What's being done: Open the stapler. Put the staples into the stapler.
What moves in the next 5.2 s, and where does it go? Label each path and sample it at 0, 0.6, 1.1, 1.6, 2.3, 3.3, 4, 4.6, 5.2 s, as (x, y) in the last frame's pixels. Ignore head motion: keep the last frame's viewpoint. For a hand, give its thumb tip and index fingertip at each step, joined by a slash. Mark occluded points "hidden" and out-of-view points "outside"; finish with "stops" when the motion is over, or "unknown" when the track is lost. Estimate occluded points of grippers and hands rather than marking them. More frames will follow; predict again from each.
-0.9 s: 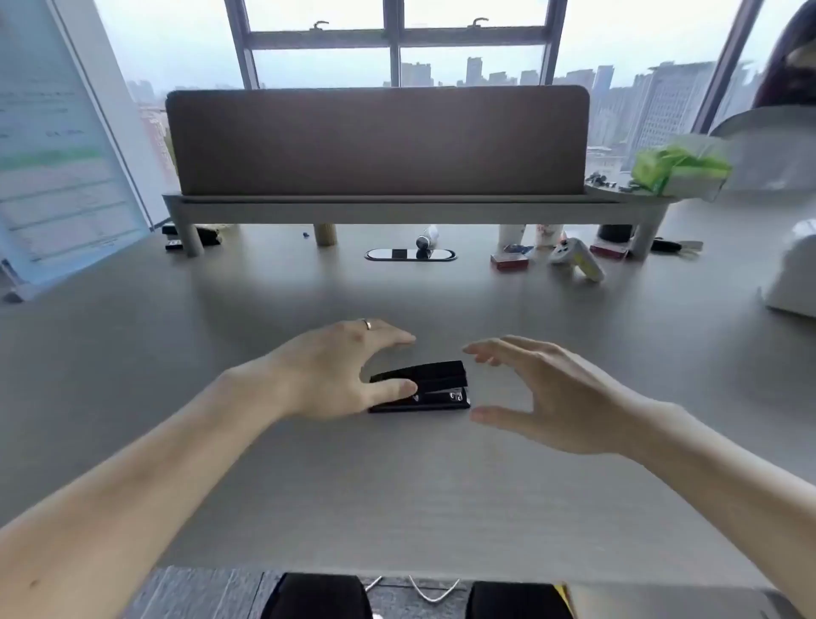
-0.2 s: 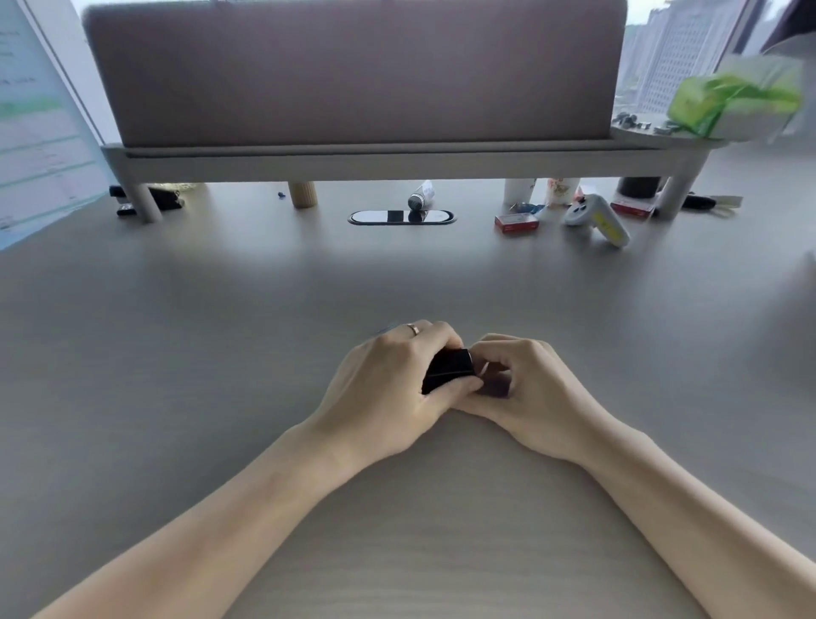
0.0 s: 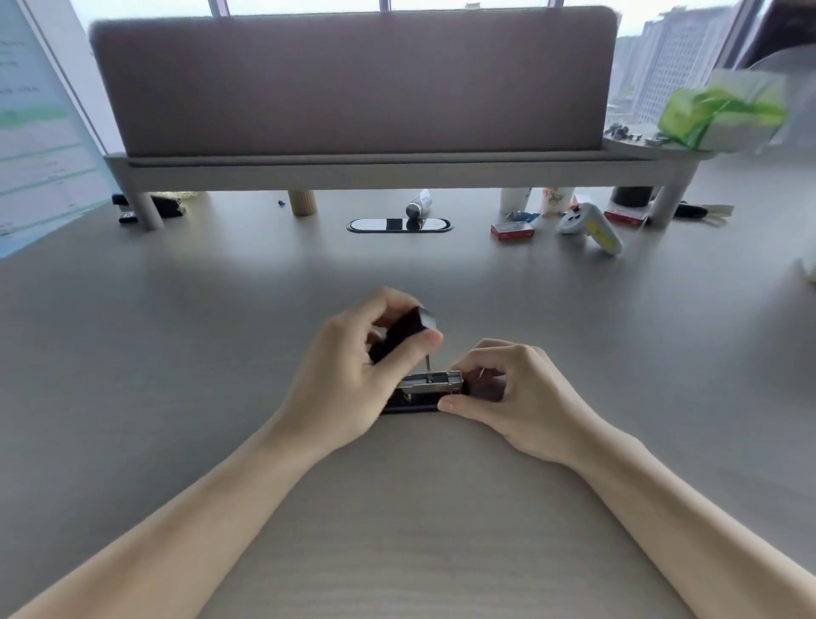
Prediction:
black stapler: (416, 379) (387, 392) (387, 392) (385, 393) (391, 393) (391, 393) (406, 400) stops
strip of staples: hidden (385, 342) (385, 342) (385, 342) (401, 322) (421, 322) (431, 377) (433, 374) (424, 379)
left hand: (434, 334)/(424, 326) (280, 383)/(278, 363) (308, 411)/(311, 384) (329, 412)/(317, 383) (392, 325)/(391, 311) (410, 329)/(401, 325) (420, 381)/(423, 375) (419, 375)/(422, 373) (422, 389)/(424, 381)
right hand: (441, 401)/(452, 389) (440, 400)/(448, 387) (439, 401)/(447, 387) (439, 405)/(441, 384) (465, 331)/(451, 343) (434, 327)/(434, 327) (453, 396)/(458, 383) stops

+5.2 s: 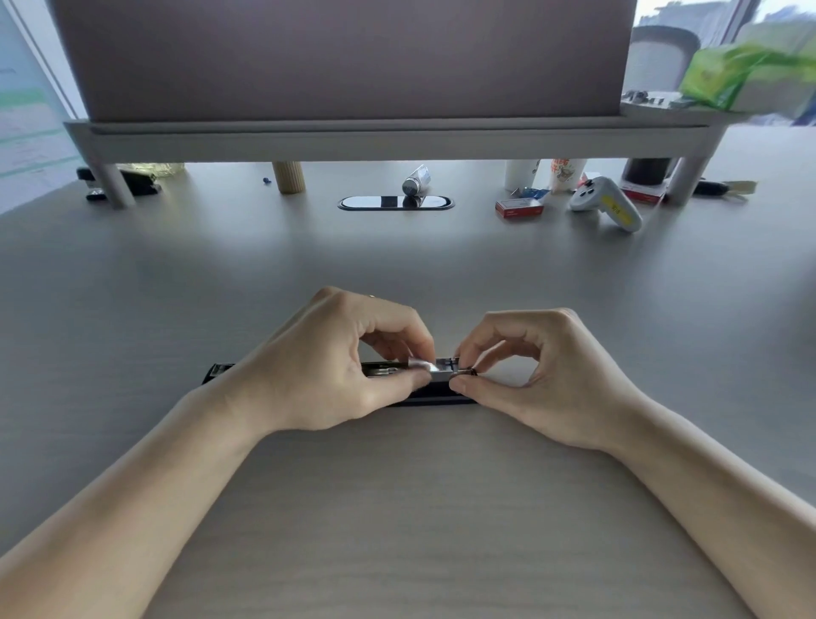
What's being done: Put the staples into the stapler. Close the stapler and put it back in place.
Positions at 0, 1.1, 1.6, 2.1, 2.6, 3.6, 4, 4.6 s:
black stapler: (408, 391) (381, 380) (399, 367) (431, 372) (442, 373) (336, 243) (355, 215) (361, 211)
left hand: (424, 377)/(426, 367) (295, 407)/(315, 376) (413, 359)/(424, 328) (455, 297)/(400, 356) (448, 297)/(406, 365) (329, 256)/(305, 242) (347, 223)/(332, 211) (351, 219)/(335, 204)
right hand: (456, 383)/(468, 375) (449, 392)/(464, 360) (447, 390)/(459, 337) (450, 389)/(459, 325) (446, 404)/(456, 315) (427, 376)/(421, 291) (425, 366)/(415, 281) (424, 370)/(415, 281)

